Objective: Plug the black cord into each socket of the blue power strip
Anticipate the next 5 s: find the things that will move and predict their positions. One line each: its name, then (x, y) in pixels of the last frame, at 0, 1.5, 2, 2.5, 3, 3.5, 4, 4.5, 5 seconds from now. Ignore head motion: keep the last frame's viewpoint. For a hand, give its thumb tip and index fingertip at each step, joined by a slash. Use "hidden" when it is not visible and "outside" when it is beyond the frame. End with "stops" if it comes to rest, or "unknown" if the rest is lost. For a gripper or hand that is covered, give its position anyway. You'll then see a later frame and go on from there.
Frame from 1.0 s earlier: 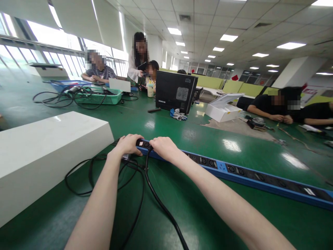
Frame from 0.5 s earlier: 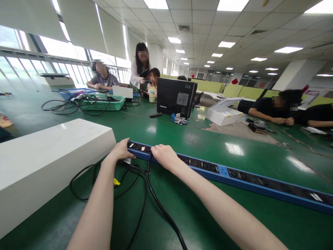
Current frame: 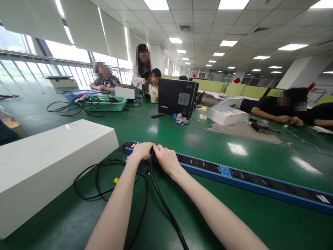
black power cord with plug: (160, 197) (193, 195) (216, 181) (199, 192) (199, 192) (196, 192) (196, 191) (195, 191) (193, 188)
right hand: (159, 153)/(155, 146) (174, 148)/(173, 145) (188, 120)/(183, 117) (172, 147)/(165, 147) (168, 149)/(167, 149) stops

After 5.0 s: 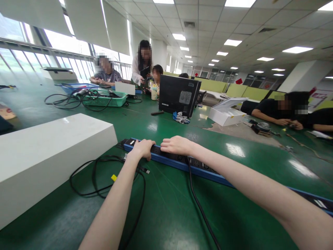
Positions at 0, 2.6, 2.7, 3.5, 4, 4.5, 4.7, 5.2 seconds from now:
black power cord with plug: (192, 189) (195, 195) (194, 192) (191, 190) (200, 197) (200, 195) stops
right hand: (166, 150)/(166, 150) (166, 150)/(167, 151) (167, 149)/(168, 150) (177, 138)/(176, 139) (177, 151)/(177, 152) (175, 152)/(176, 153) (176, 153)/(177, 153) (174, 155)/(175, 155)

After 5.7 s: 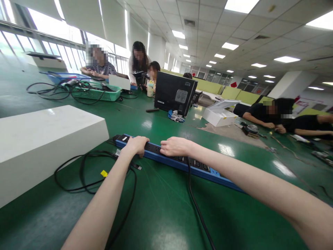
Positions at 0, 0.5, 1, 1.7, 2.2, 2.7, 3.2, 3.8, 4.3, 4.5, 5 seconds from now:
black power cord with plug: (190, 190) (189, 188) (189, 187) (190, 188) (181, 175) (197, 195) (177, 197) (179, 195) (182, 191) stops
left hand: (141, 156)/(148, 143) (141, 156)/(148, 144) (158, 161)/(162, 144) (160, 161)/(163, 149) (160, 161)/(164, 146) (173, 165)/(175, 148) (183, 169)/(185, 154) (184, 169)/(187, 154) (188, 162)/(189, 163) stops
right hand: (164, 152)/(166, 152) (164, 150)/(166, 151) (167, 148)/(166, 148) (165, 150)/(166, 150) (191, 129)/(191, 126) (199, 154)/(199, 154) (191, 156)/(193, 155) (193, 158)/(195, 155) stops

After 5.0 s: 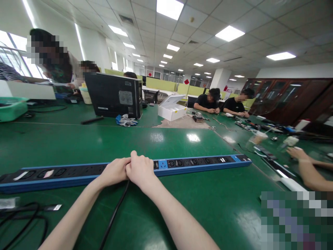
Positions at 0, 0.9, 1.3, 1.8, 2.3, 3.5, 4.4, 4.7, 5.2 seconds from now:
black power cord with plug: (117, 208) (118, 206) (164, 202) (160, 206) (157, 207) (156, 207) (158, 205) (169, 193) (204, 196)
left hand: (130, 170)/(133, 169) (135, 173)/(135, 166) (139, 176)/(139, 161) (139, 176)/(140, 160) (139, 176)/(139, 160) (140, 175)/(141, 160) (140, 175)/(141, 160) (140, 175)/(141, 160) (147, 176)/(146, 158)
right hand: (130, 164)/(133, 159) (137, 151)/(139, 149) (173, 148)/(174, 149) (165, 158)/(167, 158) (164, 159)/(165, 159) (163, 160)/(163, 158) (163, 161)/(163, 158) (178, 142)/(178, 142) (204, 149)/(203, 150)

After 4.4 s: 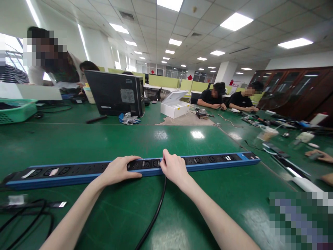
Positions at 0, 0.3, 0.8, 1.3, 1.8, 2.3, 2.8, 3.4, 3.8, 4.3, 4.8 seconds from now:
black power cord with plug: (159, 206) (170, 195) (208, 198) (203, 204) (199, 205) (197, 205) (199, 205) (197, 203) (198, 202) (198, 201) (205, 193)
left hand: (141, 175)/(142, 160) (141, 175)/(143, 159) (148, 176)/(147, 157) (194, 168)/(187, 156) (193, 169)/(187, 158) (193, 169)/(187, 158) (192, 169)/(187, 158) (191, 168)/(188, 158) (192, 168)/(187, 158) stops
right hand: (164, 160)/(165, 158) (179, 140)/(180, 141) (208, 147)/(207, 148) (197, 155)/(198, 155) (194, 156)/(195, 155) (193, 157)/(194, 156) (193, 158)/(193, 155) (194, 157)/(192, 155) (193, 156)/(193, 154) (196, 153)/(196, 152) (213, 145)/(209, 144)

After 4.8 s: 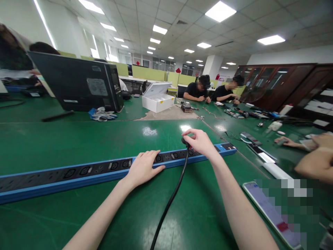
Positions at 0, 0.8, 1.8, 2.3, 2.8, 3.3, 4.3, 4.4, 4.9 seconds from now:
black power cord with plug: (175, 192) (152, 197) (174, 183) (166, 183) (171, 183) (173, 183) (167, 182) (168, 182) (175, 182)
left hand: (165, 166)/(162, 151) (176, 156)/(181, 150) (177, 170)/(171, 179) (167, 166)/(165, 175) (158, 162)/(154, 147) (158, 169)/(156, 153) stops
right hand: (186, 138)/(184, 138) (185, 137)/(182, 140) (186, 139)/(190, 142) (184, 146)/(189, 148) (184, 144)/(190, 146) (184, 145)/(189, 147) (184, 146)/(188, 149) (183, 145)/(188, 148) (184, 143)/(189, 145)

